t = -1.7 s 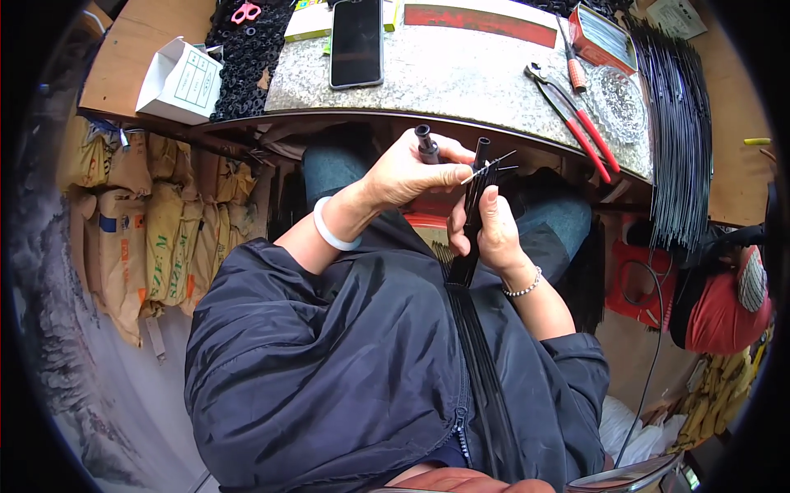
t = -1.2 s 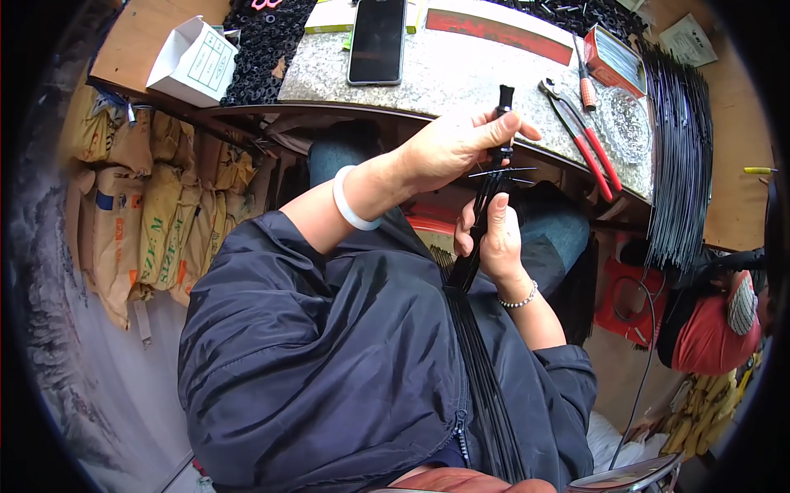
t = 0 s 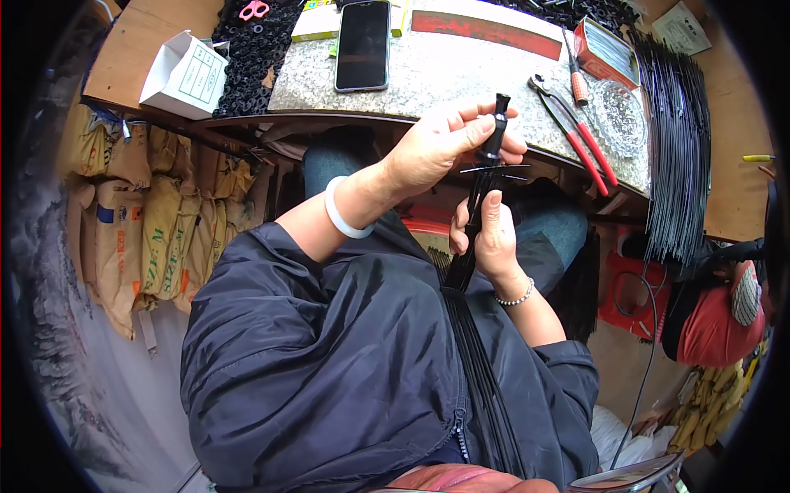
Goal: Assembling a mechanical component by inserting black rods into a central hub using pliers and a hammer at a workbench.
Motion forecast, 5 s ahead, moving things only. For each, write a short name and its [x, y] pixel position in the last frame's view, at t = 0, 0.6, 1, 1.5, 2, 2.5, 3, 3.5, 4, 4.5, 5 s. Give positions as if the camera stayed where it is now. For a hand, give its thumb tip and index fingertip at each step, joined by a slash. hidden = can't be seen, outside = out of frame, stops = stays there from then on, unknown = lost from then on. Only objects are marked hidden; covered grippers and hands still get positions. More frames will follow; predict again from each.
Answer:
bundle of thin black rods: [456, 296] [455, 296] [455, 296] [454, 296] [454, 297] [449, 302] [481, 355] [489, 158] [492, 135] [458, 147] [456, 150]
black tubular plastic hub: [496, 128] [500, 129] [493, 128] [498, 132] [500, 138] [509, 146] [522, 262] [506, 76] [526, 93] [500, 90] [493, 91]
left hand: [496, 122]/[512, 115] [493, 137]/[510, 149] [489, 143]/[506, 151] [495, 157]/[506, 159] [494, 170]/[511, 154] [490, 196]/[512, 162] [480, 276]/[505, 251] [460, 95]/[510, 113] [518, 152]/[505, 109] [482, 131]/[483, 106] [478, 129]/[479, 104]

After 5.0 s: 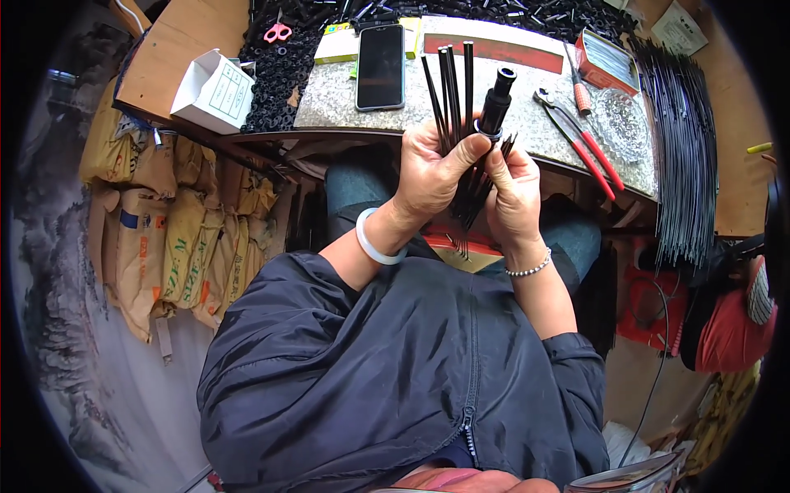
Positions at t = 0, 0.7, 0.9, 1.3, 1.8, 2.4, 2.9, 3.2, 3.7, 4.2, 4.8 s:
bundle of thin black rods: [467, 160] [464, 162] [466, 158] [463, 155] [465, 154] [465, 151] [467, 152] [450, 128] [441, 119] [449, 122] [400, 104]
black tubular plastic hub: [496, 104] [491, 102] [497, 102] [486, 103] [483, 105] [479, 111] [483, 113] [456, 82] [458, 103] [465, 102] [416, 106]
red-handled pliers: [578, 139] [578, 139] [578, 139] [578, 139] [578, 139] [578, 139] [578, 139] [578, 139] [578, 139] [578, 139] [568, 122]
left hand: [484, 139]/[484, 117] [482, 140]/[474, 115] [484, 140]/[482, 117] [487, 139]/[482, 116] [479, 142]/[488, 120] [469, 149]/[483, 122] [468, 150]/[489, 129] [426, 110]/[476, 94] [499, 139]/[516, 125] [502, 132]/[510, 117] [462, 122]/[478, 106]
right hand: [492, 153]/[480, 142] [490, 162]/[489, 151] [491, 153]/[484, 144] [490, 159]/[490, 150] [492, 155]/[496, 153] [492, 159]/[477, 156] [492, 156]/[479, 154] [441, 178]/[453, 152] [461, 221]/[523, 131] [483, 165]/[493, 164] [569, 157]/[581, 158]

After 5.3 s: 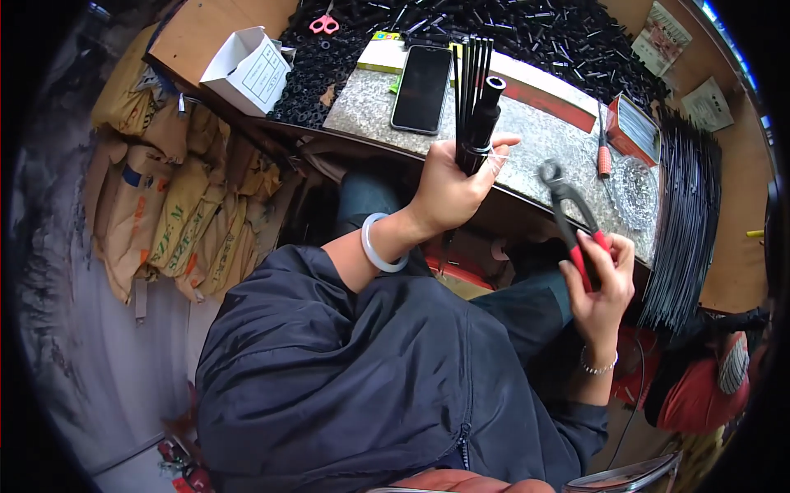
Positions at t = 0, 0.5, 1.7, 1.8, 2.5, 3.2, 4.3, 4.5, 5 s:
bundle of thin black rods: [469, 136] [470, 143] [474, 159] [477, 160] [488, 166] [496, 163] [474, 150] [479, 149] [481, 161]
black tubular plastic hub: [484, 118] [489, 116] [496, 146] [499, 149] [512, 161] [518, 147] [497, 131] [502, 131] [505, 153]
red-handled pliers: [574, 224] [543, 224] [516, 265] [514, 270] [540, 251] [597, 185] [563, 224] [564, 230] [539, 267]
left hand: [505, 151]/[517, 141] [504, 160]/[519, 149] [509, 185]/[529, 170] [512, 186]/[532, 172] [516, 196]/[538, 183] [534, 194]/[548, 185] [514, 165]/[531, 152] [515, 167]/[531, 155] [522, 189]/[538, 181]
right hand: [573, 262]/[587, 233] [556, 268]/[574, 259] [521, 322]/[518, 276] [519, 340]/[505, 294] [544, 283]/[540, 298] [516, 227]/[534, 199] [573, 262]/[586, 243] [573, 263]/[592, 251] [539, 314]/[556, 302]

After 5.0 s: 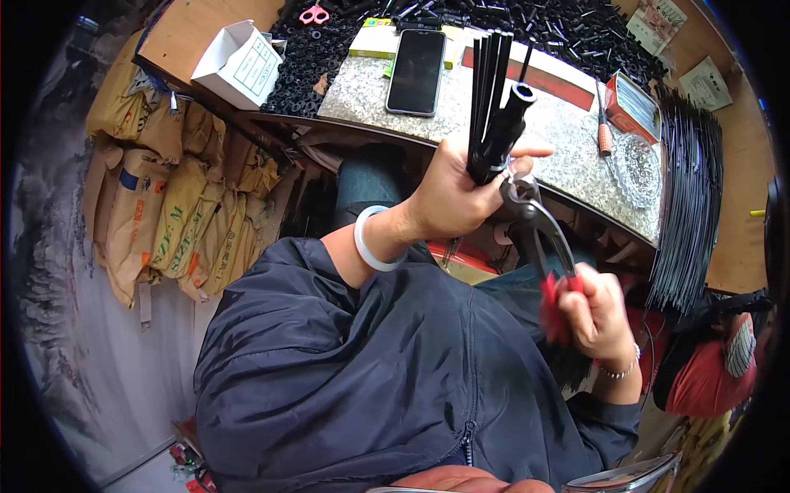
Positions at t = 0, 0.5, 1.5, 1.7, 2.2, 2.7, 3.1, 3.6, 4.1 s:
bundle of thin black rods: [481, 138] [495, 145] [487, 146] [488, 145] [495, 150] [470, 129] [504, 140] [531, 162] [512, 162]
black tubular plastic hub: [506, 129] [517, 141] [507, 136] [508, 134] [516, 143] [486, 128] [521, 137] [549, 166] [528, 159]
red-handled pliers: [546, 246] [533, 260] [530, 231] [533, 229] [540, 229] [618, 156] [621, 146] [559, 247] [549, 280]
left hand: [525, 166]/[541, 158] [537, 177]/[551, 170] [528, 171]/[543, 154] [528, 168]/[543, 154] [531, 173]/[545, 157] [527, 159]/[541, 140] [545, 167]/[562, 153] [559, 194]/[571, 179] [556, 198]/[562, 189]
right hand: [547, 296]/[564, 283] [531, 349]/[507, 308] [527, 278]/[546, 218] [535, 278]/[537, 225] [541, 264]/[534, 250] [626, 179]/[633, 178] [641, 168]/[642, 164] [571, 188]/[585, 177] [563, 197]/[583, 191]

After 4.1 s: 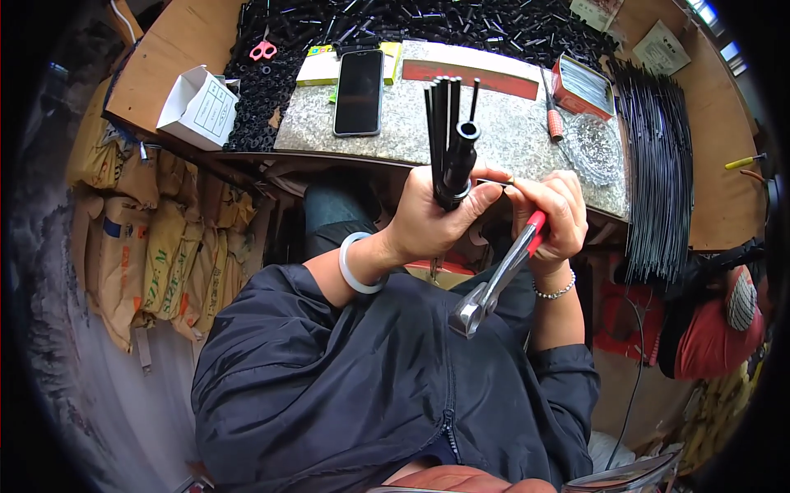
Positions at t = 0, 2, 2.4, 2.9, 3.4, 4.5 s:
bundle of thin black rods: [444, 166] [437, 161] [438, 159] [407, 136] [417, 139] [362, 143]
black tubular plastic hub: [460, 160] [455, 156] [457, 154] [419, 119] [429, 120] [331, 98]
red-handled pliers: [500, 274] [463, 292] [465, 291] [520, 121] [502, 206] [518, 164]
left hand: [493, 193]/[501, 183] [482, 186]/[500, 160] [483, 195]/[498, 155] [456, 149]/[473, 135] [461, 154]/[476, 133] [398, 103]/[414, 75]
right hand: [501, 190]/[519, 180] [454, 206]/[473, 187] [450, 205]/[472, 186] [495, 179]/[485, 149] [507, 248]/[498, 224] [527, 192]/[540, 167]

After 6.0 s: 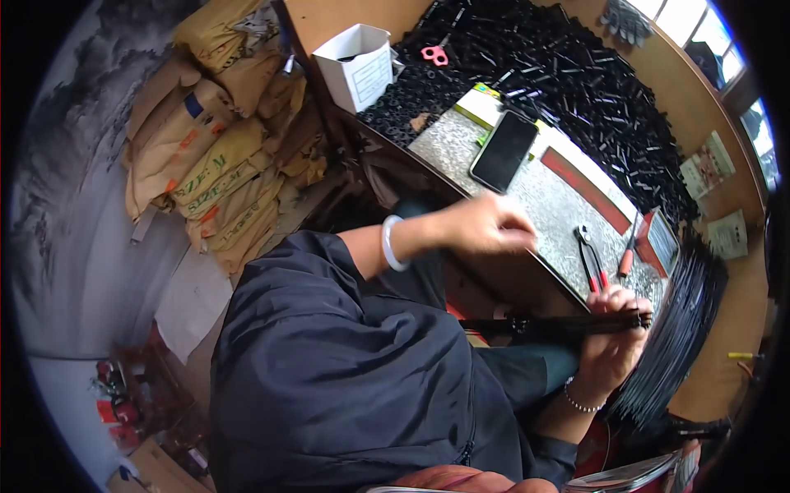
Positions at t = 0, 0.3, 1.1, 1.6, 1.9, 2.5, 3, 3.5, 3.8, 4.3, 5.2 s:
bundle of thin black rods: [568, 324] [561, 322] [571, 305] [564, 302] [565, 303] [562, 304] [573, 307] [573, 311] [574, 310] [577, 307] [562, 316]
small black plastic ring cap: hidden hidden hidden [522, 88] [654, 252] [635, 265] [629, 276] [624, 291] [629, 292] [623, 274] [600, 271]
left hand: [529, 250]/[529, 237] [420, 110]/[423, 99] [426, 105]/[422, 100] [515, 81]/[525, 76] [650, 244]/[670, 241] [629, 248]/[647, 247] [615, 284]/[638, 265] [608, 295]/[630, 281] [613, 302]/[635, 284] [617, 281]/[659, 210] [602, 285]/[619, 271]
right hand: [641, 336]/[628, 307] [614, 331]/[623, 302] [571, 293]/[578, 292] [564, 298]/[565, 297] [563, 302]/[562, 296] [563, 296]/[561, 290] [568, 295]/[564, 290] [594, 304]/[594, 284] [585, 297]/[585, 285] [602, 302]/[586, 289] [595, 292]/[567, 281]

